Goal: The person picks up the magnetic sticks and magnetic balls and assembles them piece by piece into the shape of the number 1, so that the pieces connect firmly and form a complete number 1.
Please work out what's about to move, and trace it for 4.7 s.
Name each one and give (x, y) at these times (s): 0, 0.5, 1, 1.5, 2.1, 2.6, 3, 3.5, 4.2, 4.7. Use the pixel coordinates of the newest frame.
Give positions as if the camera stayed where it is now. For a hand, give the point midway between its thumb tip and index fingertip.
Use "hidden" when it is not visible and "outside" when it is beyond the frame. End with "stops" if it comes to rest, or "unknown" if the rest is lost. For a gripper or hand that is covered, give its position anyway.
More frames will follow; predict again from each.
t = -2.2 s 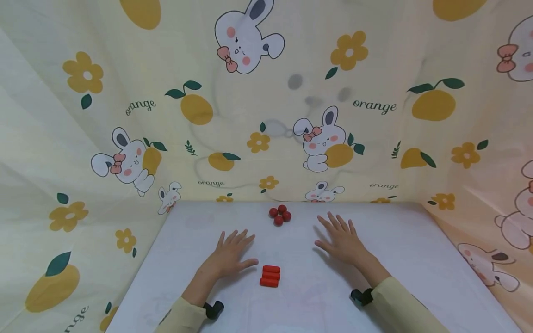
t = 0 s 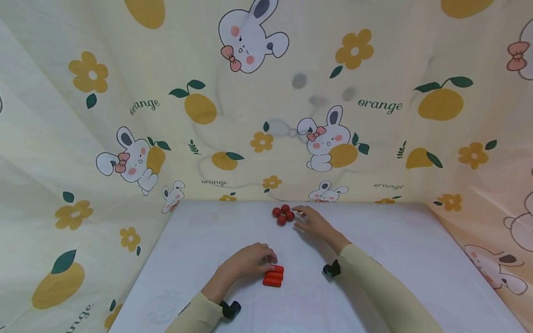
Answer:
red magnetic stick: (277, 268) (278, 268) (279, 266) (280, 261) (283, 255) (287, 254) (290, 254) (291, 255) (295, 255) (298, 254)
red magnetic ball: (290, 216) (290, 216) (291, 216) (293, 217) (299, 220) (302, 223) (304, 228) (303, 234) (300, 236) (299, 236)
left hand: (280, 266) (280, 266) (282, 265) (285, 261) (290, 258) (292, 258) (295, 257) (297, 256) (300, 255) (302, 254)
right hand: (297, 217) (295, 217) (295, 217) (298, 218) (303, 219) (307, 224) (309, 228) (307, 233) (304, 234) (304, 235)

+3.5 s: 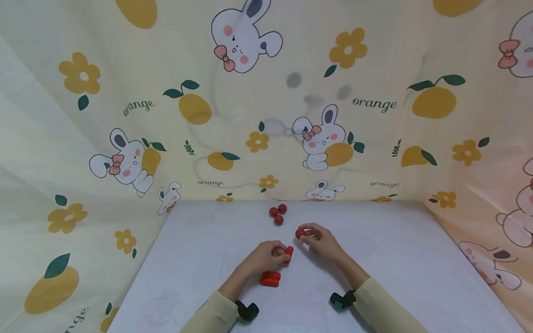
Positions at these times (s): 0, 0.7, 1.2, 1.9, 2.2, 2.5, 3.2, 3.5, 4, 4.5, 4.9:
red magnetic stick: (288, 254) (292, 254) (295, 253) (296, 250) stops
left hand: (294, 256) (297, 254) (299, 254) (301, 251) (301, 251) (301, 250) (287, 243) (281, 234) (283, 223) (286, 222) (287, 222)

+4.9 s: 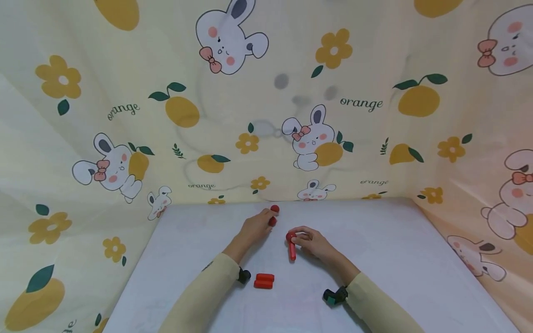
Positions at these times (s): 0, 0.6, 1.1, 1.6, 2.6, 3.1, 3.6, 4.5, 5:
red magnetic ball: (272, 221) (272, 224) (271, 230) (272, 237) (278, 248) (280, 254) (283, 260) (289, 262) (289, 261)
left hand: (280, 222) (279, 226) (278, 231) (278, 237) (284, 248) (286, 255) (289, 261) (294, 262) (294, 261)

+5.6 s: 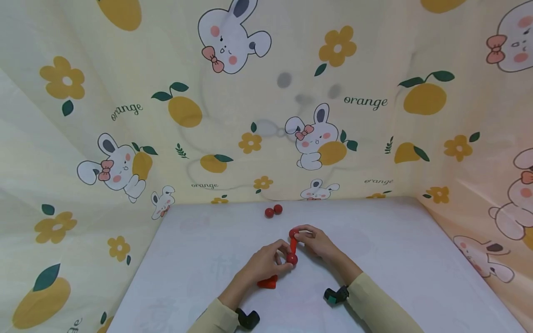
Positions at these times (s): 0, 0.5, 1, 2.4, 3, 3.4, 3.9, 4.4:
red magnetic stick: (293, 246) (293, 245) (291, 243) (291, 237) (292, 237) (293, 235) (294, 233) (295, 231)
red magnetic ball: (294, 234) (294, 233) (293, 233) (293, 228) (293, 227) (294, 226) (295, 224) (295, 222)
red magnetic ball: (291, 259) (290, 257) (290, 254) (290, 246) (292, 245) (292, 245) (293, 242) (294, 240)
left hand: (297, 259) (294, 258) (294, 256) (292, 247) (294, 247) (290, 248) (282, 259) (276, 270)
right hand: (299, 232) (300, 232) (301, 231) (299, 243) (298, 244) (298, 243) (299, 241) (298, 238)

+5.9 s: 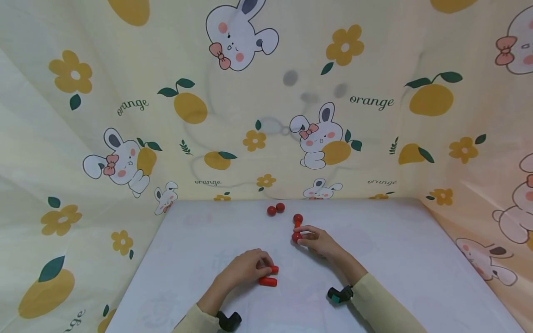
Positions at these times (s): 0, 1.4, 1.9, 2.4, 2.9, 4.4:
red magnetic stick: (271, 270) (283, 256) (288, 257) (291, 256) (294, 254) (295, 250)
left hand: (277, 270) (291, 256) (295, 255) (297, 252) (300, 252) (300, 248)

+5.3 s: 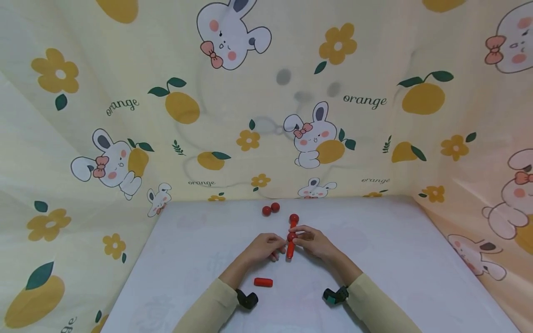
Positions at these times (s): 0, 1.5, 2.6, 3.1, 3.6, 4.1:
red magnetic ball: (266, 211) (266, 211) (267, 210) (265, 212) (265, 216) (267, 222)
left hand: (291, 244) (269, 211) (271, 212) (269, 214) (270, 217) (273, 223)

